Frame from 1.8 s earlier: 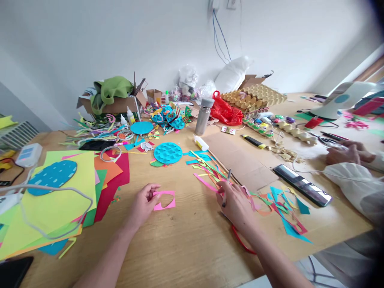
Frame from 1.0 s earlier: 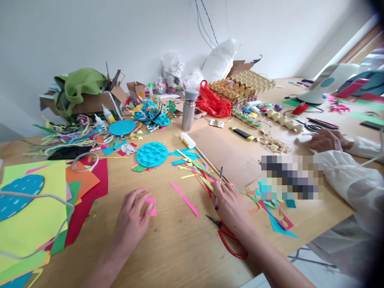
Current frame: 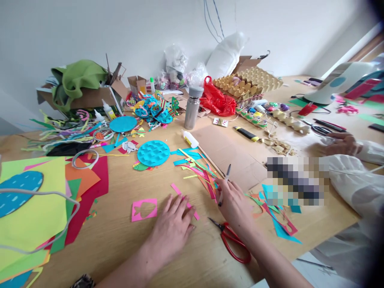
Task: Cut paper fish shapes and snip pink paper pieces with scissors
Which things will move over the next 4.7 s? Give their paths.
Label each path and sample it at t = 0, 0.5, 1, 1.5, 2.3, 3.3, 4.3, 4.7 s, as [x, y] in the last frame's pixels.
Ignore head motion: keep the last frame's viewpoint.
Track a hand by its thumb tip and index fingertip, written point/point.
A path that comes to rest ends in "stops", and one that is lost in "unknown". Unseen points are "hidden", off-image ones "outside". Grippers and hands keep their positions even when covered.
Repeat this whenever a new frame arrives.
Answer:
gray pen: [224, 185] [215, 198] [216, 179] [223, 180] [226, 182] [220, 219] [204, 204] [186, 227]
pink paper strip: [185, 202] [175, 208] [170, 200] [170, 200] [170, 200] [169, 196] [168, 197] [165, 203]
light green paper strip: [201, 176] [186, 207] [186, 207] [186, 207] [186, 207] [175, 196] [175, 195] [169, 197]
orange paper strip: hidden hidden hidden [215, 182] [220, 198] [174, 207] [171, 207] [170, 212]
dark red paper strip: [210, 188] [210, 188] [210, 188] [210, 188] [210, 188] [201, 200] [185, 205] [179, 197]
left hand: [194, 225]/[195, 209] [182, 232]/[185, 218] [189, 234]/[192, 215] [188, 234]/[190, 217] [187, 232]/[189, 216] [201, 230]/[204, 209] [196, 237]/[193, 217] [158, 229]/[161, 212]
right hand: [222, 193]/[214, 182] [206, 200]/[202, 194] [217, 188]/[211, 183] [224, 190]/[216, 182] [211, 188]/[210, 182] [215, 216]/[204, 211] [203, 207]/[190, 199] [183, 238]/[172, 220]

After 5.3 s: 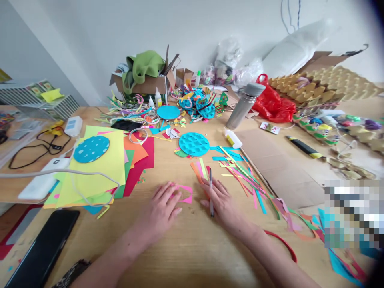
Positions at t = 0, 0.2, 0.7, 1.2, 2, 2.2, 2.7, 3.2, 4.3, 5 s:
pink paper with fish-shaped cutout: [182, 194] [182, 193] [182, 196] [183, 196] [176, 194] [175, 193] [173, 192] [173, 191] [178, 202] [175, 198]
red-handled scissors: [280, 242] [280, 242] [280, 242] [280, 242] [280, 242] [280, 242] [272, 249] [230, 216] [195, 201] [183, 214]
gray pen: [211, 192] [212, 198] [237, 167] [202, 183] [217, 171] [212, 175] stops
left hand: [179, 208]/[184, 195] [174, 196]/[179, 189] [176, 190]/[175, 189] [184, 191]/[177, 187] [179, 188]/[177, 189] [179, 187]/[175, 187] [179, 186]/[173, 187] [179, 186]/[172, 183] [184, 192]/[184, 193] [178, 184]/[178, 185]
right hand: [203, 201]/[198, 186] [205, 205]/[199, 194] [226, 163]/[221, 160] [191, 183]/[189, 180] [217, 177]/[208, 169] [222, 177]/[211, 169] [291, 260]/[277, 256] [226, 214]/[230, 214] [182, 193]/[187, 197] [177, 199]/[189, 213]

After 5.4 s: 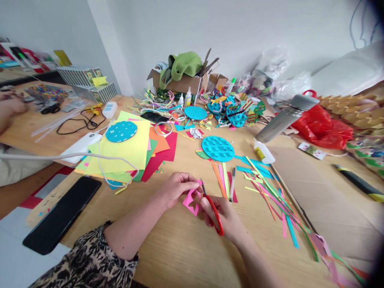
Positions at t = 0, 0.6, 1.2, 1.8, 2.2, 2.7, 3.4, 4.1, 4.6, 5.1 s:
pink paper with fish-shaped cutout: [193, 198] [193, 200] [191, 201] [192, 202] [191, 204] [191, 205] [189, 205] [188, 203] [188, 201] [189, 200]

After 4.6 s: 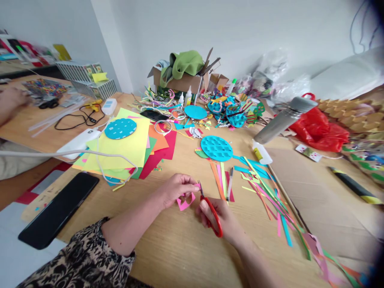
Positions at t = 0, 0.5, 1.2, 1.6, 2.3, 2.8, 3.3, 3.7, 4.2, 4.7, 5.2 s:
pink paper with fish-shaped cutout: [186, 199] [187, 198] [186, 197] [187, 192] [201, 185] [193, 178] [192, 176] [189, 175] [191, 179] stops
left hand: [201, 189]/[197, 191] [201, 188]/[196, 190] [200, 189]/[195, 191] [199, 183]/[196, 181] [205, 185]/[202, 189] [203, 187]/[197, 185] [200, 183]/[199, 174] [201, 184]/[195, 168] [201, 185]/[196, 185] [201, 186]/[196, 183] [203, 188]/[199, 184]
right hand: [198, 199]/[202, 218] [198, 200]/[203, 218] [198, 201]/[203, 221] [200, 200]/[202, 219] [202, 196]/[203, 213] [197, 197]/[199, 215] stops

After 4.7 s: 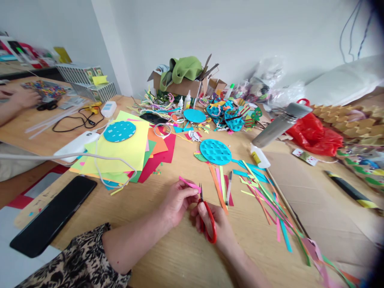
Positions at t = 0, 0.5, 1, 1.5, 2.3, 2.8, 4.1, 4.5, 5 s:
pink paper with fish-shaped cutout: [190, 185] [190, 183] [190, 182] [191, 182] [191, 181] [192, 181] [195, 180] [197, 180] [198, 179]

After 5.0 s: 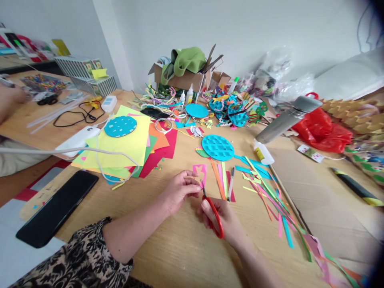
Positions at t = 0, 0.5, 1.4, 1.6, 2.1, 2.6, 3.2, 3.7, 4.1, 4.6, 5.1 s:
pink paper with fish-shaped cutout: [200, 174] [201, 175] [206, 176] [208, 177] [210, 178] [211, 181] [212, 181] [215, 183] [216, 183] [217, 186] [216, 188]
right hand: [200, 199]/[202, 219] [199, 199]/[202, 219] [200, 200]/[204, 219] [200, 200]/[204, 220] [200, 199]/[204, 219] [200, 200]/[205, 220] [199, 201]/[205, 221] [199, 200]/[206, 220] [200, 200]/[206, 220] [201, 201]/[207, 222] [200, 202]/[208, 223]

